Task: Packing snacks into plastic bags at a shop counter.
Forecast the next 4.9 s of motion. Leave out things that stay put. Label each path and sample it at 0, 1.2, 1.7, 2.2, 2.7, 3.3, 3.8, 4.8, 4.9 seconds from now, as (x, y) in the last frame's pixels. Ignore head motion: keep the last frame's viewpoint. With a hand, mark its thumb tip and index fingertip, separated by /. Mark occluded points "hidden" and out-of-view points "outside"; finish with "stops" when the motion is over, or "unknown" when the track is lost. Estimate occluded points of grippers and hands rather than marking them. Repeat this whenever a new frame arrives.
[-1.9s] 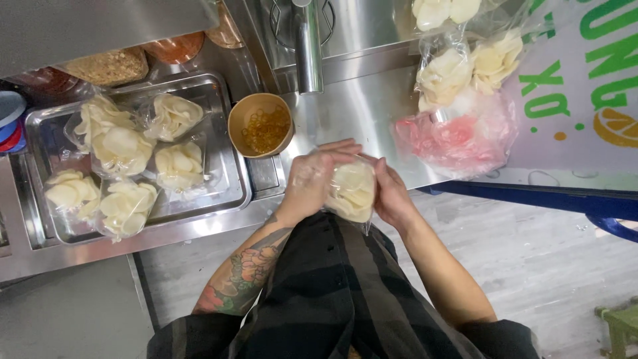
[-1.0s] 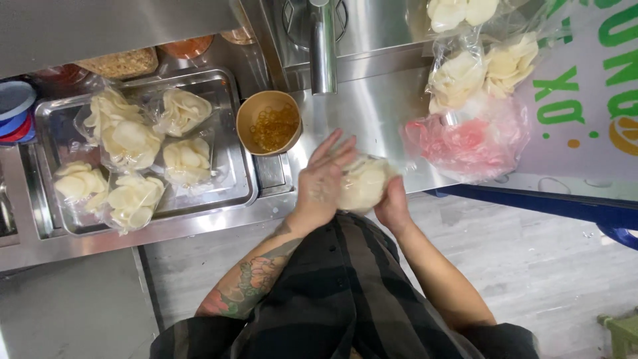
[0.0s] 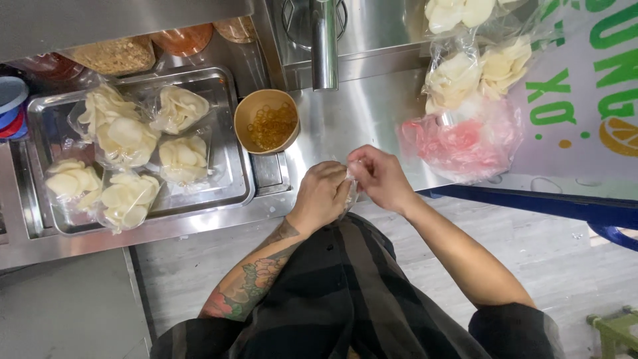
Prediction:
clear bag of white chips: (349, 189) (336, 169) (341, 168) (340, 157) (320, 151) (307, 162) (304, 169) (300, 173) (299, 173)
left hand: (348, 179)/(348, 177) (341, 188)/(337, 162) (343, 185)/(341, 145) (336, 179)/(331, 140) (326, 158)/(311, 160) (315, 169)/(305, 169) (311, 179)/(304, 174) (296, 171)/(288, 165) (296, 172)/(285, 164)
right hand: (351, 169)/(351, 162) (353, 173)/(353, 184) (352, 159)/(349, 170) (351, 160)/(347, 172) (319, 166)/(310, 173) (324, 164)/(321, 153) (281, 120)/(280, 113) (298, 162)/(292, 162) (299, 165)/(294, 165)

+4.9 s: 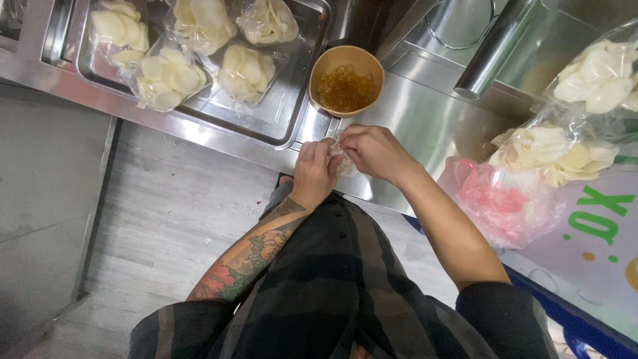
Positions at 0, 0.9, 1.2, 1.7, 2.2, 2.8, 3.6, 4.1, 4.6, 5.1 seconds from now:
clear bag of white chips: (343, 160) (347, 172) (357, 178) (488, 262) (512, 194) (555, 190) outside (428, 230) (362, 196) (236, 138)
yellow rubber band: (336, 146) (359, 181) (363, 190) (435, 238) (477, 179) (503, 177) (505, 312) (437, 217) hidden hidden
left hand: (339, 157)/(335, 144) (326, 162)/(323, 160) (347, 173)/(343, 169) (444, 228)/(440, 224) (470, 183)/(475, 173) (496, 188)/(498, 181) (503, 316)/(518, 309) (428, 224)/(434, 211) (367, 181)/(368, 175) (196, 151)/(193, 146)
right hand: (348, 153)/(343, 150) (371, 196)/(371, 197) (391, 200)/(382, 205) (447, 235)/(422, 244) (432, 282)/(455, 260) (423, 260)/(448, 230) (513, 292)/(491, 270) (438, 244)/(444, 228) (376, 201)/(371, 183) (289, 180)/(287, 159)

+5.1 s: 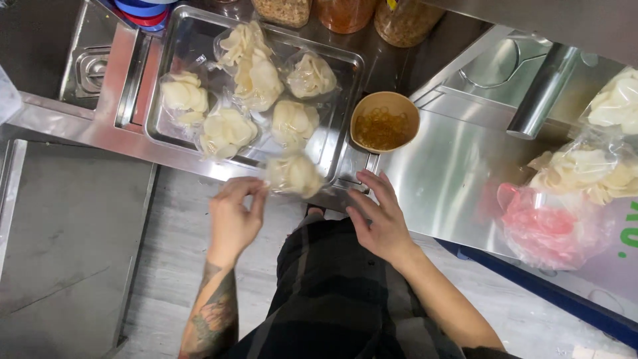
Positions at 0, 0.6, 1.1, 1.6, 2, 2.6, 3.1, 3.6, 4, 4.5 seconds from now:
clear bag of white chips: (294, 175) (269, 143) (266, 137) stops
clear bag of white chips: (572, 169) (572, 169) (579, 170) (549, 180) (491, 170) (450, 197) (446, 198) (437, 202) (436, 216) (451, 203)
clear bag of white chips: (618, 100) (618, 100) (618, 100) (618, 100) (618, 100) (608, 103) (517, 160) (531, 158) stops
left hand: (263, 189)/(261, 186) (238, 154)/(236, 148) (239, 155)/(233, 147) (411, 198)/(409, 187) (553, 191)/(527, 146) (488, 182)/(478, 191) (473, 191)/(465, 189) (472, 185)/(466, 189) (473, 191)/(473, 182) (454, 216)/(483, 176)
right hand: (350, 210)/(349, 192) (356, 211)/(359, 195) (559, 173)/outside (609, 185)/(611, 185) (536, 182)/(541, 185) (568, 128)/outside (503, 167)/(560, 163) (476, 200)/(482, 188) (485, 219)/(487, 211) (512, 231)/(516, 212)

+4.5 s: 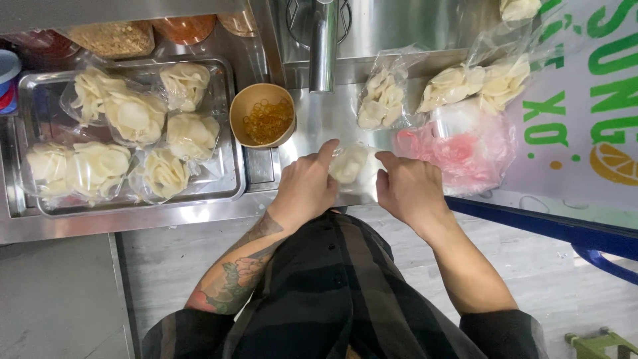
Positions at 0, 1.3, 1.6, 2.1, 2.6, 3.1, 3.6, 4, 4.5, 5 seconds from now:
clear bag of white chips: (350, 166) (340, 169) (393, 159) (359, 179) (354, 192) (348, 184) (356, 178) (360, 185) (351, 179) (350, 178)
left hand: (326, 182)/(331, 136) (331, 204)/(310, 110) (339, 117)/(355, 148) (304, 113)/(329, 142) (298, 124)/(308, 139) (294, 120)/(313, 138) (306, 126)/(329, 142) (327, 134)/(350, 142) (312, 130)/(337, 134) (304, 133)/(324, 140)
right hand: (381, 174)/(379, 155) (360, 195)/(360, 186) (330, 217)/(331, 203) (357, 216)/(372, 182) (383, 226)/(402, 165) (377, 231)/(415, 152) (384, 206)/(404, 152) (373, 206)/(386, 167) (352, 215)/(380, 172) (357, 207)/(388, 155)

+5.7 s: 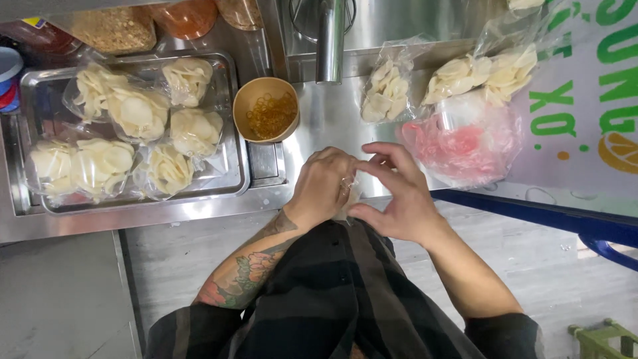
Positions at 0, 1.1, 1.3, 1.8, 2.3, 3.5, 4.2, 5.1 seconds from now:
clear bag of white chips: (348, 197) (338, 205) (328, 211) (334, 159) (357, 165) (333, 160) (327, 166) (326, 162)
left hand: (349, 180)/(352, 171) (357, 207)/(351, 186) (329, 234)/(355, 187) (353, 181)/(360, 161) (361, 177)/(363, 146) (328, 164)/(319, 174) (320, 162)/(317, 161) (319, 165)/(311, 162)
right hand: (349, 204)/(358, 159) (364, 185)/(356, 177) (372, 189)/(369, 185) (365, 183)/(364, 195) (364, 168)/(364, 178) (336, 175)/(332, 187) (326, 165)/(324, 177) (309, 103)/(303, 101)

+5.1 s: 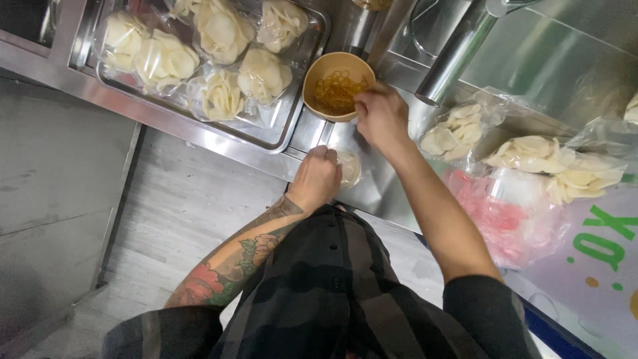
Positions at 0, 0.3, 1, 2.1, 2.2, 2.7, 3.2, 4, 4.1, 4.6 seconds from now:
clear bag of white chips: (346, 169) (341, 168) (338, 165) (342, 176) (341, 175) (345, 185) (419, 201) (394, 200) (408, 253) (422, 227)
yellow rubber band: hidden hidden (334, 147) (341, 165) (343, 167) (365, 209) (361, 217) hidden hidden hidden
left hand: (337, 168)/(332, 161) (336, 172)/(331, 164) (338, 170)/(335, 160) (335, 170)/(331, 164) (335, 172)/(329, 164) (341, 182)/(334, 174) (381, 184)/(375, 186) (343, 185)/(339, 179) (344, 195)/(335, 200) (336, 194)/(330, 195)
right hand: (360, 106)/(357, 100) (349, 95)/(348, 98) (342, 144)/(338, 143) (350, 171)/(347, 170) (354, 181)/(352, 179) (380, 228)/(379, 239) (356, 237)/(338, 241) (327, 272)/(320, 264) (356, 244)/(334, 244) (288, 272)/(304, 221)

